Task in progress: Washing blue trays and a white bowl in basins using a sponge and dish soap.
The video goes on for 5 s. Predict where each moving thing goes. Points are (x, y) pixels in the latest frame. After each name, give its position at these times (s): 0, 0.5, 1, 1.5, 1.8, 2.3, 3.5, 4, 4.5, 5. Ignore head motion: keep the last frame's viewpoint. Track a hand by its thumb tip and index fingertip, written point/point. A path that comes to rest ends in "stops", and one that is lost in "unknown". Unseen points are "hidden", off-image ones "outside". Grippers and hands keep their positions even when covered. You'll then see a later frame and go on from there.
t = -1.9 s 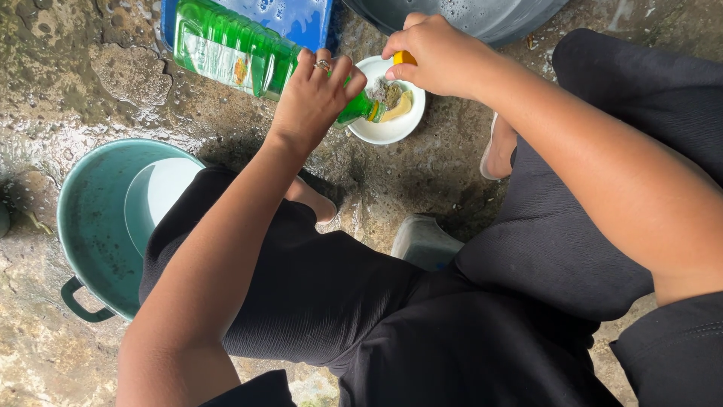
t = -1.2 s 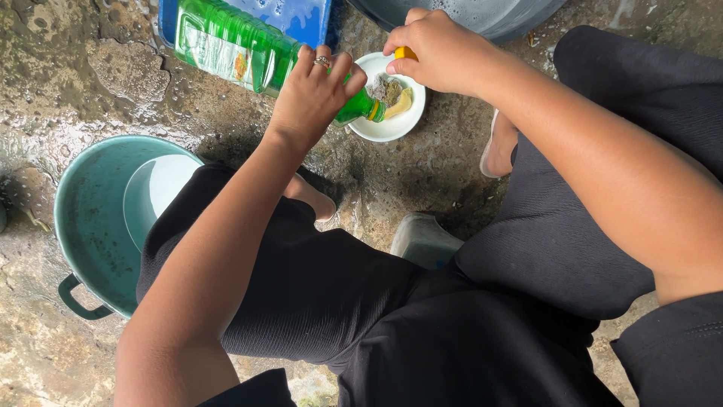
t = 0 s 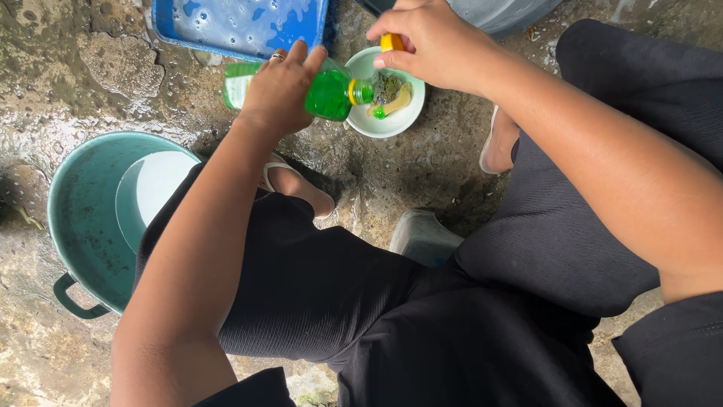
green dish soap bottle: (307, 90) (328, 79) (332, 78) (336, 77) (336, 76) (369, 67) (538, 75) (546, 23) stops
yellow bottle cap: (391, 43) (359, 51) (348, 52) (354, 44) (355, 48) hidden hidden (585, 9) (585, 9) hidden
white bowl: (384, 93) (384, 93) (384, 93) (384, 93) (384, 93) (384, 93) (384, 93) (384, 93) (387, 115) (260, 150)
left hand: (304, 106)/(321, 51) (329, 112)/(319, 37) (338, 113)/(329, 31) (348, 111)/(339, 27) (342, 114)/(339, 33) (382, 100)/(345, 30) (390, 132)/(402, 106) (338, 129)/(345, 94) (169, 212)/(146, 191) (189, 227)/(203, 214)
right hand: (377, 64)/(375, 39) (351, 73)/(342, 46) (354, 75)/(344, 66) (351, 75)/(329, 37) (369, 66)/(335, 58) (398, 16)/(414, 16) (565, 77)/(563, 46) (468, 85)/(462, 67) (418, 117)/(422, 97) (303, 153)/(302, 140)

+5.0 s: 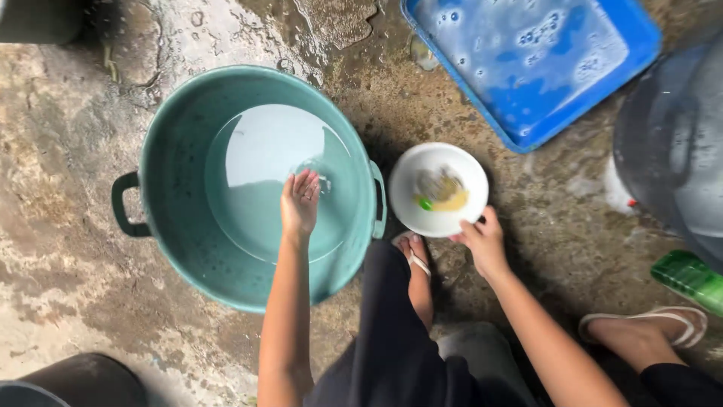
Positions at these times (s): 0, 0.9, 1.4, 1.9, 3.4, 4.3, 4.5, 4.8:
white bowl: (438, 190) (405, 152) (405, 152) (405, 152) (405, 152) (405, 152) (420, 172) (492, 222)
left hand: (291, 178)/(309, 172) (345, 142)/(363, 143) (311, 162)/(324, 156) (354, 167)/(371, 167) (321, 163)/(329, 166) (402, 166)/(408, 140) (416, 170)/(421, 145) (458, 175)/(465, 152)
right hand: (466, 224)/(474, 211) (410, 140)/(390, 139) (421, 154)/(405, 149) (410, 154)/(387, 150) (423, 163)/(408, 160) (420, 176)/(417, 163) (431, 213)/(435, 195) (484, 255)/(485, 245)

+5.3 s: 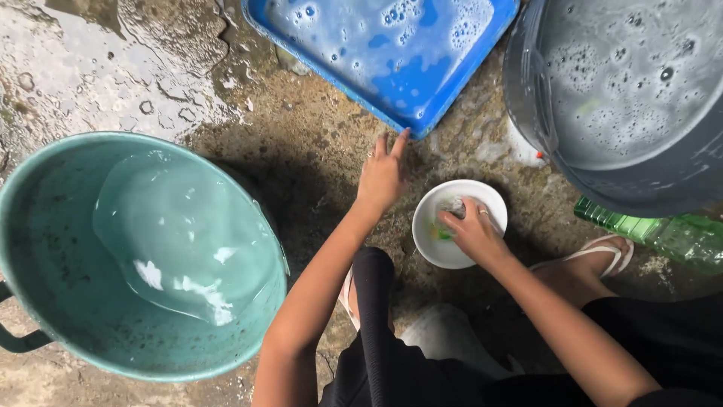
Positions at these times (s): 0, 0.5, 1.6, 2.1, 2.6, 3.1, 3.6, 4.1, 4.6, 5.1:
white bowl: (460, 224) (460, 224) (460, 224) (460, 224) (460, 224) (460, 224) (518, 223) (523, 227) stops
yellow sponge with steel scourer: (453, 215) (480, 189) (467, 221) (466, 220) (459, 216) (461, 217) (524, 216) (443, 153) (484, 78) (457, 168)
blue plastic tray: (382, 41) (387, 45) (354, 54) (394, 31) (385, 71) (383, 87) (388, 117) (385, 123) (382, 120) (356, 114)
left hand: (402, 178)/(406, 128) (396, 158)/(408, 116) (319, 91)/(312, 86) (374, 94)/(377, 98) (318, 114)/(322, 100) (327, 169)/(314, 153) (304, 178)/(285, 134) (423, 207)/(430, 171) (401, 222)/(418, 180) (424, 195)/(418, 172)
right hand: (460, 237)/(436, 217) (479, 190)/(489, 170) (466, 219)/(476, 203) (465, 219)/(475, 204) (461, 219)/(471, 199) (465, 235)/(458, 209) (521, 224)/(533, 203) (445, 172)/(451, 144) (476, 103)/(475, 78) (455, 176)/(460, 159)

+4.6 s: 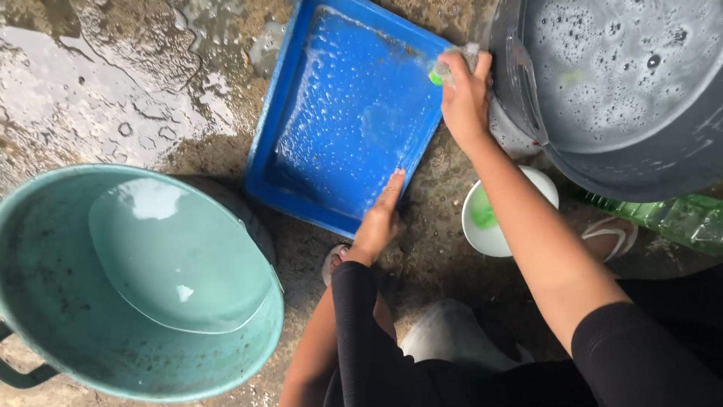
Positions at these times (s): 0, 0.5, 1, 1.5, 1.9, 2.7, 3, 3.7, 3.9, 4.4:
yellow sponge with steel scourer: (454, 66) (436, 158) (416, 173) (437, 80) (449, 93) (431, 130) (412, 145) (418, 164) (379, 188) (407, 164)
blue plastic tray: (352, 116) (326, 114) (347, 97) (350, 94) (356, 96) (355, 93) (358, 102) stops
left hand: (386, 217)/(398, 174) (405, 188)/(398, 166) (376, 157)/(353, 113) (380, 159)/(369, 99) (382, 167)/(378, 103) (382, 157)/(377, 94) (382, 159)/(377, 97) (385, 158)/(380, 93) stops
right hand: (447, 91)/(443, 66) (434, 166)/(437, 149) (412, 176)/(411, 158) (443, 104)/(439, 87) (450, 119)/(451, 104) (442, 139)/(437, 120) (403, 167)/(396, 138) (415, 170)/(406, 166) (383, 194)/(381, 191) (412, 172)/(404, 169)

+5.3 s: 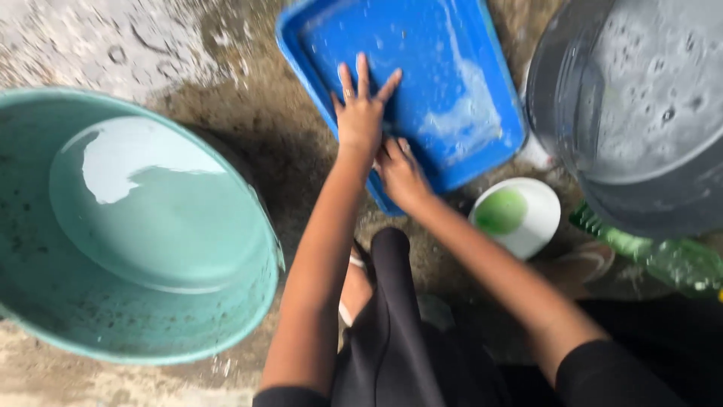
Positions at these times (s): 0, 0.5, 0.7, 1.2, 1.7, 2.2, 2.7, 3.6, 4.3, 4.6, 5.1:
yellow sponge with steel scourer: (398, 149) (387, 162) (407, 180) (387, 195) (494, 146) (483, 134) (457, 145) (408, 109) (497, 98) (491, 119) (443, 75)
blue plastic tray: (402, 85) (404, 84) (400, 87) (404, 93) (400, 91) (401, 87) (400, 92) (403, 89) (395, 83) (391, 81) (325, 25)
left hand: (372, 106)/(402, 71) (383, 129)/(403, 71) (380, 136)/(401, 78) (379, 133)/(403, 79) (389, 143)/(410, 82) (394, 142)/(411, 75) (391, 146)/(411, 74) (393, 136)/(381, 53) (398, 140)/(395, 49) (397, 135)/(396, 50) (397, 116)/(399, 56)
right hand: (385, 169)/(381, 152) (392, 179)/(385, 173) (398, 197)/(395, 193) (390, 194)/(390, 190) (472, 163)/(474, 160) (476, 141)/(481, 129) (445, 160)/(453, 142) (412, 121)/(401, 104) (491, 116)/(490, 92) (484, 133)/(484, 113) (438, 96)/(433, 72)

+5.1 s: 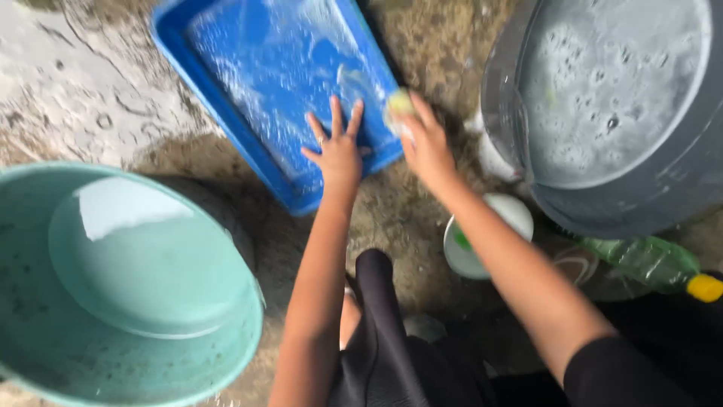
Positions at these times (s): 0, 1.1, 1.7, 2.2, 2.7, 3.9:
yellow sponge with steel scourer: (400, 112) (401, 121) (397, 128) (392, 143) (378, 96) (427, 111)
blue plastic tray: (287, 79) (271, 89) (275, 84) (280, 89) (332, 114) (336, 115)
left hand: (365, 151)/(358, 99) (363, 152)/(355, 98) (363, 151)/(357, 99) (367, 159)/(362, 110) (382, 177)/(366, 115) (379, 182)/(370, 115)
right hand: (398, 131)/(390, 111) (390, 139)/(394, 99) (401, 143)/(391, 117) (394, 154)/(383, 139) (393, 116)/(380, 102) (415, 119)/(419, 117)

